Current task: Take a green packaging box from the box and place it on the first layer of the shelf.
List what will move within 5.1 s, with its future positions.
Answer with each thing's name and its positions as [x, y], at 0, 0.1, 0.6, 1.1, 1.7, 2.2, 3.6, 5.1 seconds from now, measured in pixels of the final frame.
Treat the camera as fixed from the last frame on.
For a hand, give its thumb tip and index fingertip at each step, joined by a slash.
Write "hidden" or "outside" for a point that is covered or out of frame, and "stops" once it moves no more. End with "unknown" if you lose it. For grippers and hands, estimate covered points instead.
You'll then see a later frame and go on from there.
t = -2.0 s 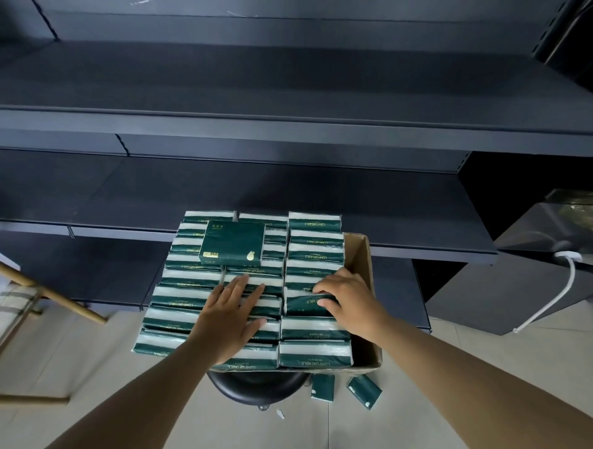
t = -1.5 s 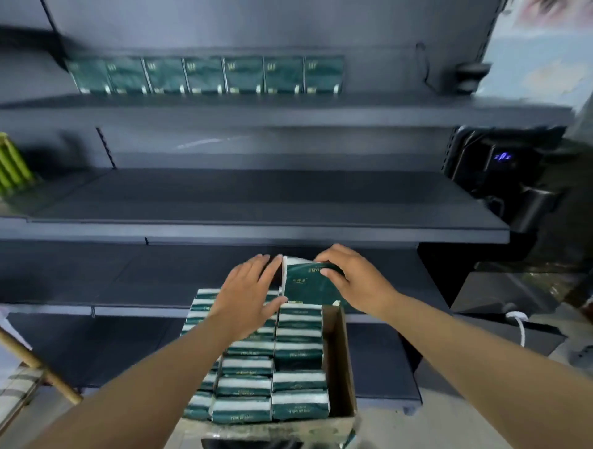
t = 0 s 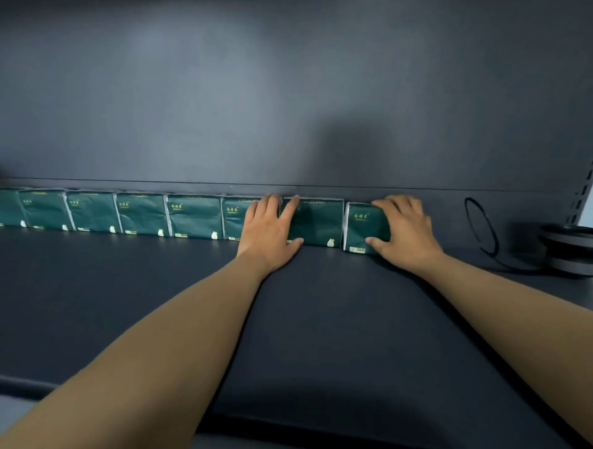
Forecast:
green tissue pack: outside outside outside outside outside outside hidden [481, 230]
left hand: [303, 233]/[293, 189] [300, 232]/[293, 189] [280, 234]/[271, 191] [18, 395]/[20, 309] outside outside unknown
right hand: [368, 236]/[373, 200] [364, 235]/[369, 197] [352, 239]/[362, 193] outside/[40, 416] outside outside unknown

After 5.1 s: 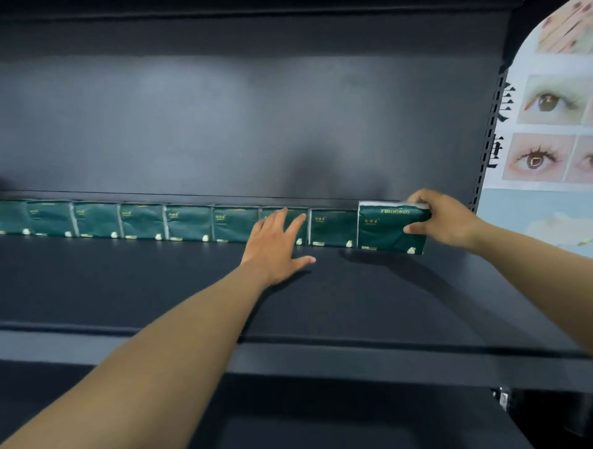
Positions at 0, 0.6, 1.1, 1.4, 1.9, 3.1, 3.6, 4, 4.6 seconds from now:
green tissue pack: [392, 228] [382, 230] [383, 229] [376, 236] stops
green tissue pack: outside outside outside outside outside outside [487, 378] [485, 241] [427, 232]
left hand: [316, 253]/[302, 206] [332, 234]/[325, 201] [329, 242]/[321, 205] [289, 285]/[276, 231] outside outside [389, 376]/[343, 253] [425, 250]/[403, 202] [382, 239]/[372, 205]
right hand: [403, 229]/[406, 210] [379, 237]/[381, 208] [377, 244]/[382, 211] [336, 290]/[346, 246] outside outside [551, 365]/[507, 297] [505, 228]/[486, 213] [427, 240]/[427, 209]

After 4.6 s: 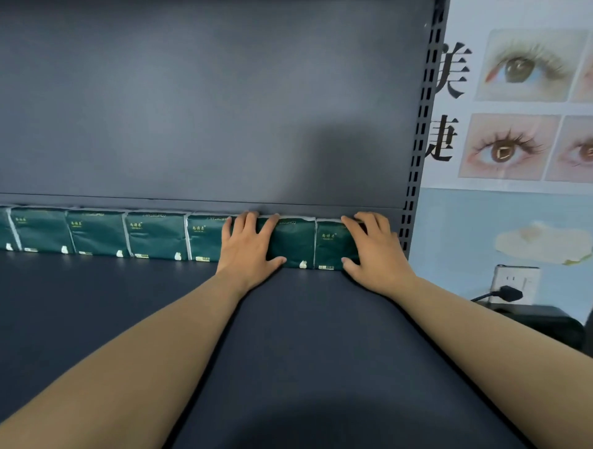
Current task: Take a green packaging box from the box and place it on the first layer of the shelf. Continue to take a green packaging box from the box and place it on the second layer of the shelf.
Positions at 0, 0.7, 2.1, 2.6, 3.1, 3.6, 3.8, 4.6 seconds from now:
left hand: [286, 252]/[274, 208] [172, 303]/[145, 226] outside outside outside unknown
right hand: [343, 256]/[346, 214] [211, 326]/[234, 251] outside outside outside unknown

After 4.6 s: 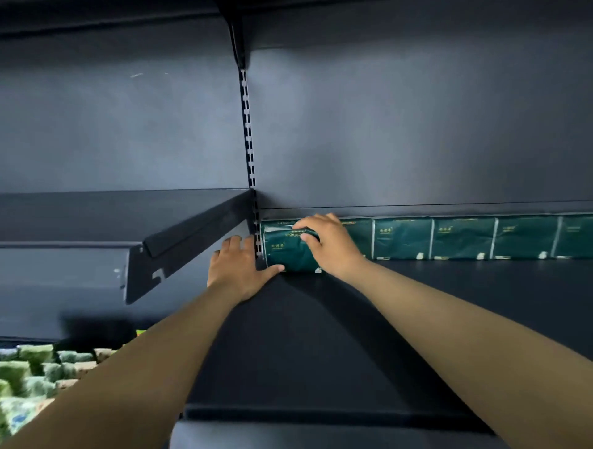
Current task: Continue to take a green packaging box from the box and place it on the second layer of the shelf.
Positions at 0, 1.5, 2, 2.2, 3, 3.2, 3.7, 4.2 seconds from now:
green tissue pack: outside outside outside outside outside hidden outside [352, 246]
left hand: [283, 261]/[252, 231] outside/[433, 418] outside outside outside outside [590, 377]/[496, 257] [334, 265]/[306, 216]
right hand: [303, 233]/[294, 226] outside outside outside outside unknown

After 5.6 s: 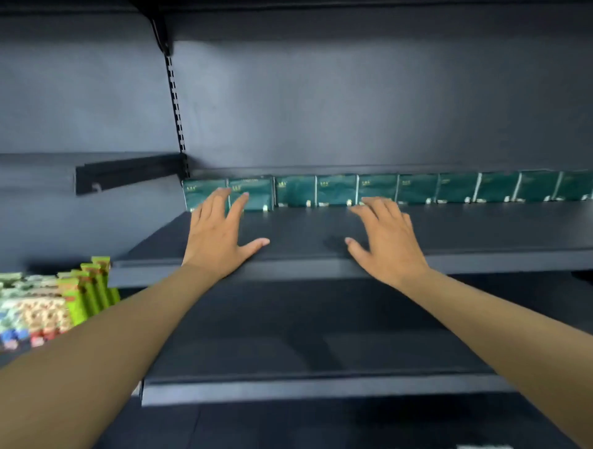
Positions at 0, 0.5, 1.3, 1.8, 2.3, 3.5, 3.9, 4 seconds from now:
green tissue pack: outside outside outside outside [419, 232] [291, 189] stops
left hand: [265, 237]/[240, 195] outside outside outside/[389, 427] [365, 242]/[341, 175] [272, 209]/[263, 171] [280, 211]/[263, 178] [295, 219]/[274, 183]
right hand: [348, 237]/[353, 207] outside outside outside [441, 213]/[421, 198] [290, 197]/[296, 168] [333, 209]/[338, 178] [360, 228]/[361, 192]

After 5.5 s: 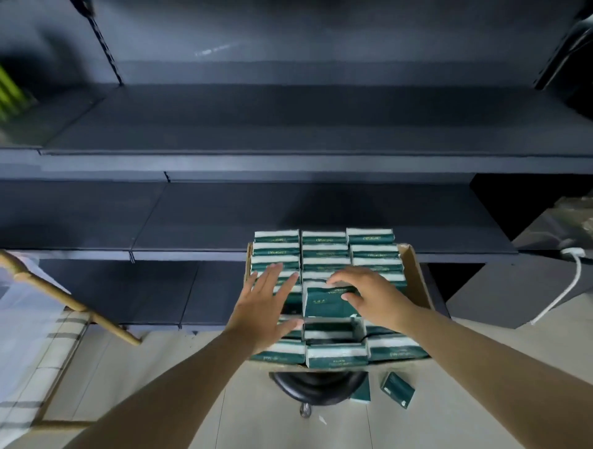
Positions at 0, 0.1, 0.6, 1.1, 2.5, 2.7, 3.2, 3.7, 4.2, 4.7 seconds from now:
green tissue pack: [331, 299] [338, 253] outside outside outside stops
green tissue pack: [385, 328] [385, 328] [385, 328] [385, 328] [385, 328] [385, 328] [385, 328] [387, 318] [433, 184] outside
left hand: [306, 306]/[295, 259] [314, 271]/[298, 215] outside outside outside [284, 66]/[261, 27] [348, 332]/[330, 326] [350, 343]/[327, 336] [396, 193]/[367, 130] outside
right hand: [343, 287]/[326, 276] [350, 249]/[331, 236] outside outside outside [403, 58]/[411, 11] [394, 315]/[382, 305] [396, 316]/[380, 301] [445, 168]/[420, 148] outside

